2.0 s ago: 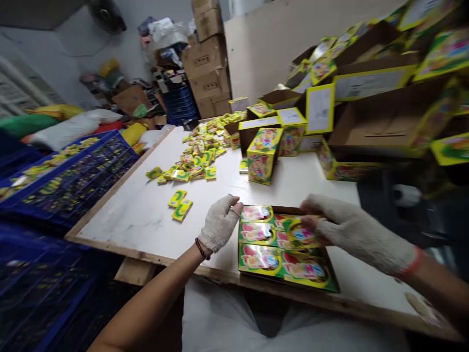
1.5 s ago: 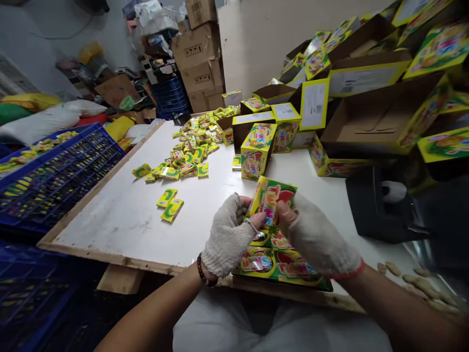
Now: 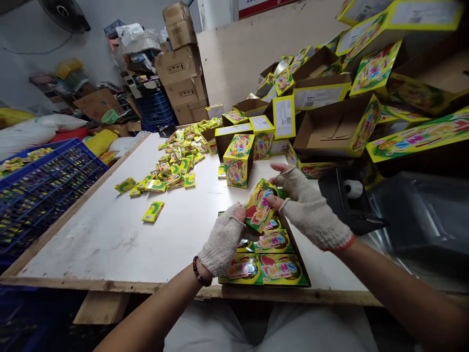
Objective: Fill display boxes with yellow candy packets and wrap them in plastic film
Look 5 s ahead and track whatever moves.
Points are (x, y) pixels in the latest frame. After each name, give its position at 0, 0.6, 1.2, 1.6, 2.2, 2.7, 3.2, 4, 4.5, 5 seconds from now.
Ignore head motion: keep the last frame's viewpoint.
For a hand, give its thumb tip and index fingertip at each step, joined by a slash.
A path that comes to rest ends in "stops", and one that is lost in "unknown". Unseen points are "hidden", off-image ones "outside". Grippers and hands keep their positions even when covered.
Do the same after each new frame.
yellow candy packet: (261, 205) (261, 218) (262, 219) (262, 219) (262, 219) (262, 219) (262, 219) (262, 219) (262, 219) hidden
yellow candy packet: (153, 211) (153, 211) (158, 209) (230, 215) (268, 248) hidden hidden hidden hidden hidden
yellow candy packet: (190, 181) (190, 181) (190, 181) (190, 181) (190, 181) (191, 178) (194, 190) (186, 188) (232, 191) (241, 217)
left hand: (249, 205)/(253, 218) (175, 203)/(170, 201) (162, 211)/(157, 211) (217, 202)/(232, 206) (209, 191)/(211, 192) (198, 182)/(191, 181) (190, 191)/(192, 190) (189, 190)/(187, 181) (225, 199)/(229, 181) (244, 214)/(245, 207)
right hand: (264, 195)/(263, 174) (261, 211)/(262, 212) (271, 235)/(260, 224) (266, 217)/(263, 195) (268, 240)/(262, 243) (267, 241)/(255, 236) (268, 235)/(257, 225) (257, 226)/(257, 235) (271, 209)/(269, 196) (264, 205)/(257, 206)

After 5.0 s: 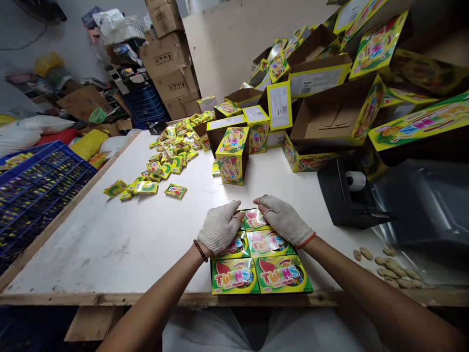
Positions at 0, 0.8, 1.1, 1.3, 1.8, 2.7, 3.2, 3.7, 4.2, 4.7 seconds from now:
clear plastic cover: hidden outside outside outside outside outside outside (299, 291) (254, 252) (255, 257)
left hand: (239, 215)/(240, 207) (271, 261)/(268, 229) (272, 261)/(266, 228) (273, 262)/(267, 228) (273, 261)/(268, 228) (274, 261)/(269, 228) (269, 254)/(270, 225) (242, 202)/(233, 192) (214, 213)/(218, 219) (278, 233)/(273, 214)
right hand: (260, 205)/(253, 205) (425, 204)/(421, 213) (433, 211)/(460, 223) (441, 214)/(458, 223) (435, 210)/(463, 221) (434, 210)/(458, 223) outside/(468, 208) (402, 212)/(374, 184) (267, 207)/(268, 212) (275, 216)/(268, 212)

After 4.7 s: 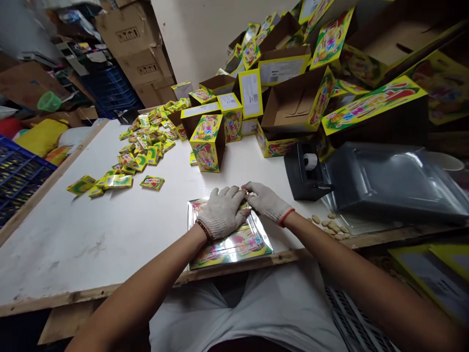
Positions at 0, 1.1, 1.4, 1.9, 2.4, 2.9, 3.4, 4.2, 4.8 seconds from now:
yellow-green candy display box: (228, 233) (228, 233) (228, 233) (228, 233) (228, 233) (228, 233) (228, 233) (227, 225) (238, 200)
clear plastic cover: (228, 232) (227, 225) (227, 224) (228, 225) (228, 226) (228, 226) (228, 226) (228, 224) (239, 198)
left hand: (248, 209)/(245, 194) (269, 241)/(259, 202) (257, 220)/(257, 198) (271, 235)/(257, 197) (271, 237)/(256, 198) (272, 236)/(256, 198) (275, 242)/(255, 197) (256, 252)/(263, 224) (233, 236)/(246, 224)
right hand: (246, 196)/(240, 193) (274, 256)/(266, 242) (266, 245)/(269, 246) (267, 249)/(273, 256) (320, 177)/(315, 184) (319, 197)/(323, 206) (279, 213)/(291, 220) (262, 223)/(265, 220) (320, 180)/(321, 183)

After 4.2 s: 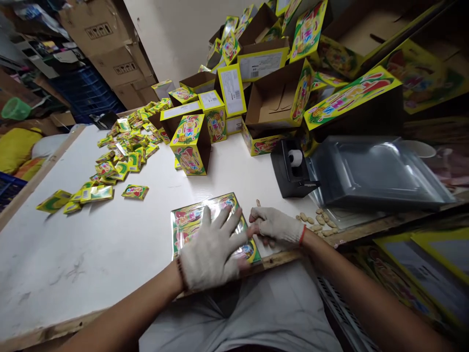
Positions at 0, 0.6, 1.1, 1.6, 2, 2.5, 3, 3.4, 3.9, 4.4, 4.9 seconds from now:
yellow-green candy display box: (214, 235) (224, 206) (224, 204) (225, 206) (225, 204) (223, 202) (224, 202) (222, 202) (220, 203) (220, 203) (216, 203)
clear plastic cover: (214, 234) (224, 204) (224, 201) (225, 204) (225, 202) (223, 200) (224, 199) (222, 200) (220, 201) (220, 201) (217, 201)
left hand: (244, 262)/(250, 230) (221, 245)/(233, 231) (221, 239)/(233, 231) (214, 244)/(226, 231) (234, 236)/(232, 230) (197, 197)/(193, 191) (207, 237)/(208, 229) (208, 235)/(213, 241) (208, 235)/(213, 240) (205, 236)/(210, 237) (204, 241)/(212, 227)
right hand: (250, 228)/(254, 224) (305, 178)/(306, 181) (298, 201)/(306, 208) (234, 236)/(242, 247) (231, 237)/(239, 243) (239, 208)/(247, 217) (229, 240)/(215, 225) (316, 179)/(310, 178) (315, 184)/(313, 191) (295, 209)/(302, 215) (216, 244)/(228, 244)

